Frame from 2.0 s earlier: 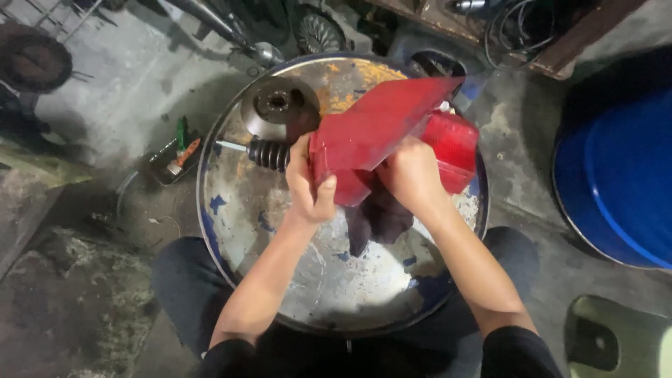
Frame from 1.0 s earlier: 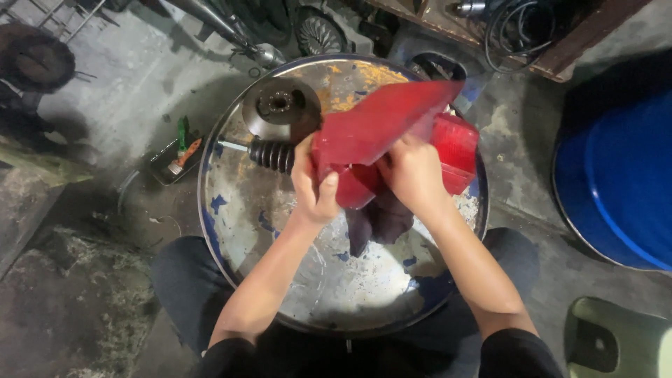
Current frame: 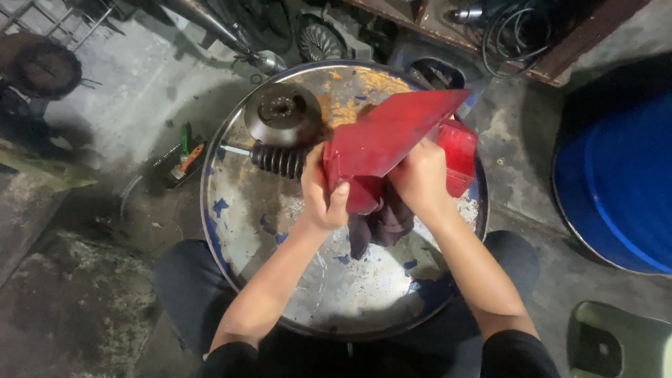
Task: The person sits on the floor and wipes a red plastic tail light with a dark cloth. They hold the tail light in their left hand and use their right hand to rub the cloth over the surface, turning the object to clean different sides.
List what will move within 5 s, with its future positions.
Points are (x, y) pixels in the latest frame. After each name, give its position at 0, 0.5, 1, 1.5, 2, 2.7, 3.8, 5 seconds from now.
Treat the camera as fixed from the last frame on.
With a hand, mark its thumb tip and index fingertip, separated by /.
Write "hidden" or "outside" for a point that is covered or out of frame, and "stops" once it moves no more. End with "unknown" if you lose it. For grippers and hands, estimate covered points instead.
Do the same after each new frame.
right hand: (380, 156)/(392, 154) (371, 169)/(376, 163) (363, 173)/(370, 163) (378, 161)/(388, 152) (379, 156)/(391, 148) (377, 162)/(384, 156) (362, 171)/(367, 164) (378, 164)/(387, 158)

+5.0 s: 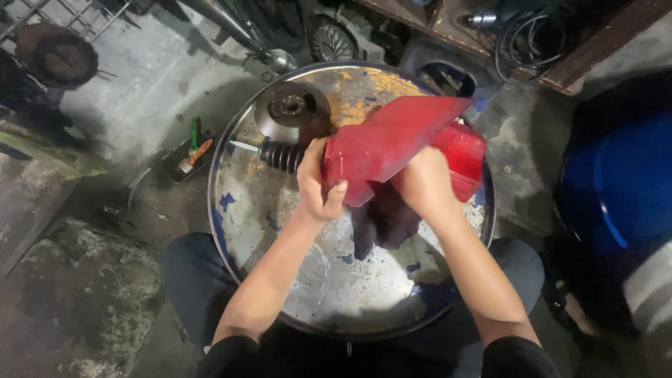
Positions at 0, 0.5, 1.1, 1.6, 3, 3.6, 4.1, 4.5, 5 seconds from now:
red plastic tail light lens: (385, 143) (380, 136) (370, 129) (371, 128) (367, 126) (361, 125) (358, 123) (338, 110) (333, 103)
dark cloth: (384, 217) (382, 217) (385, 211) (382, 219) (384, 211) (384, 212) (387, 206) (387, 204) (377, 214)
left hand: (347, 185)/(337, 141) (340, 184)/(331, 137) (331, 177)/(317, 133) (327, 173)/(315, 131) (325, 170)/(316, 129) (314, 167)/(313, 127) (311, 162)/(311, 124) (285, 140)/(293, 114) (279, 132)/(284, 111)
right hand: (386, 165)/(395, 159) (384, 176)/(399, 173) (387, 170)/(393, 154) (377, 176)/(381, 163) (390, 160)/(397, 149) (389, 178)/(384, 158) (395, 162)/(397, 144) (392, 152)/(387, 138) (374, 167)/(366, 159)

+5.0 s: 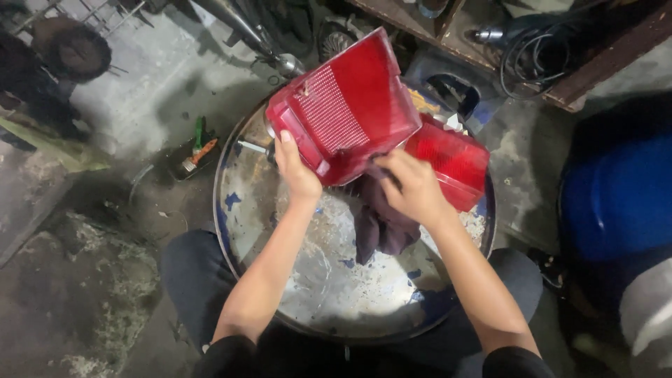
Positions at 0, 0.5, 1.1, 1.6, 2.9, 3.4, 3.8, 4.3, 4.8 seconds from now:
red plastic tail light lens: (344, 108) (344, 109) (353, 116) (351, 115) (351, 113) (352, 114) (355, 119) stops
left hand: (291, 133)/(296, 113) (292, 134)/(297, 108) (298, 143)/(311, 119) (297, 143)/(298, 111) (296, 143)/(296, 114) (300, 144)/(300, 112) (303, 145)/(307, 113) (304, 148)/(313, 119) (306, 150)/(307, 120)
right hand: (381, 172)/(373, 163) (388, 161)/(382, 154) (391, 163)/(388, 155) (375, 189)/(365, 177) (383, 176)/(380, 169) (398, 160)/(395, 151) (397, 165)/(392, 158) (378, 186)/(373, 178) (393, 169)/(388, 161)

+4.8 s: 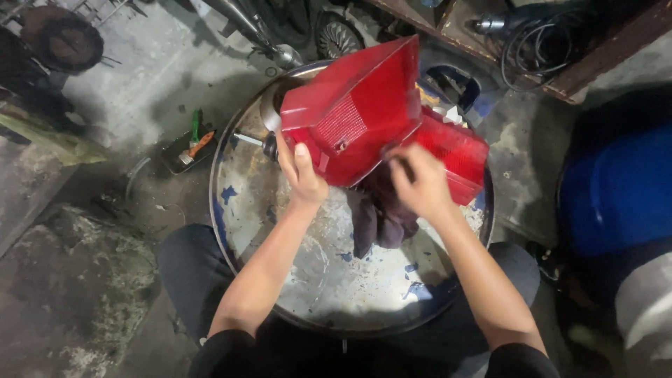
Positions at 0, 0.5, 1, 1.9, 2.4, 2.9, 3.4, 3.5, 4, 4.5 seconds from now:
red plastic tail light lens: (354, 110) (354, 112) (354, 112) (375, 125) (389, 140) (386, 136) stops
dark cloth: (380, 212) (384, 207) (384, 210) (383, 211) (383, 214) (371, 226) (371, 228) (374, 226) (382, 217) (382, 215)
left hand: (301, 143)/(302, 112) (303, 143)/(304, 111) (301, 141)/(305, 110) (332, 165)/(326, 128) (348, 186)/(342, 136) (341, 182)/(341, 134) (340, 175)/(331, 129) stops
right hand: (391, 162)/(386, 154) (401, 152)/(398, 143) (401, 156)/(396, 149) (399, 169)/(400, 155) (398, 172)/(407, 162) (374, 183)/(371, 165) (370, 192)/(361, 192) (373, 188)/(370, 184) (389, 171)/(386, 163) (393, 167)/(387, 162)

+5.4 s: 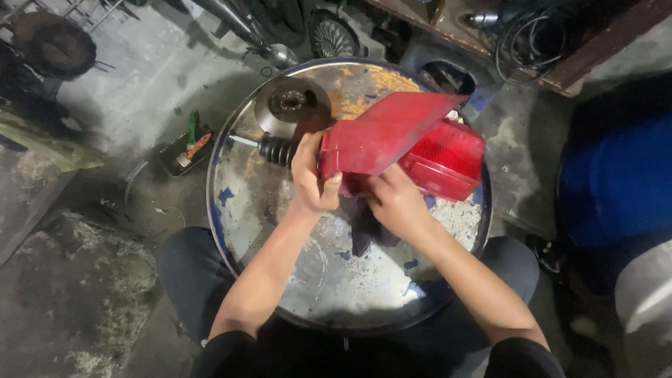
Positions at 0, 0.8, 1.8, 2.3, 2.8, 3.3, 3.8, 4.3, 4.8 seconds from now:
red plastic tail light lens: (380, 134) (383, 139) (379, 136) (381, 138) (381, 137) (376, 134) (367, 126) (372, 131) (382, 137)
dark cloth: (369, 226) (369, 227) (381, 212) (372, 226) (362, 231) (371, 225) (387, 205) (385, 208) (384, 212)
left hand: (339, 180)/(333, 132) (339, 182)/(334, 134) (337, 180)/(331, 131) (339, 181)/(331, 134) (341, 177)/(333, 133) (339, 178)/(330, 130) (322, 168)/(314, 127) (331, 175)/(323, 130) (344, 185)/(332, 137)
right hand: (364, 188)/(362, 176) (365, 190)/(363, 181) (394, 157)/(393, 154) (368, 176)/(367, 170) (357, 196)/(355, 188) (363, 185)/(361, 176) (405, 153)/(409, 151) (405, 157)/(409, 154) (403, 159)/(407, 147)

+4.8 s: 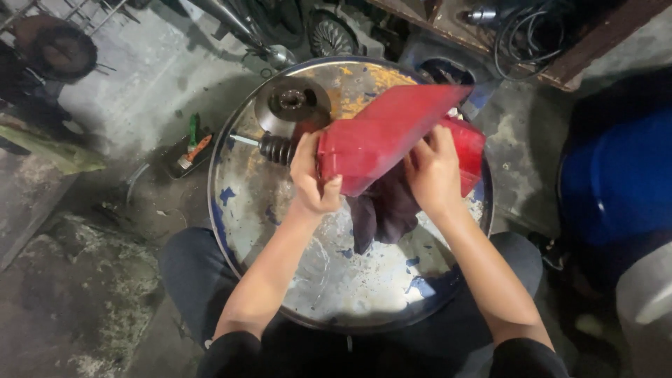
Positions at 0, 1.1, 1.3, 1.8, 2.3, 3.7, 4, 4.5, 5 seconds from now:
dark cloth: (383, 207) (380, 216) (392, 197) (373, 220) (371, 222) (380, 211) (371, 221) (379, 213) (384, 208)
right hand: (401, 154)/(405, 142) (381, 171)/(381, 160) (414, 146)/(418, 139) (378, 187)/(379, 172) (371, 188)/(372, 181) (394, 168)/(388, 160) (372, 189)/(366, 180) (391, 166)/(387, 159) (407, 154)/(409, 145)

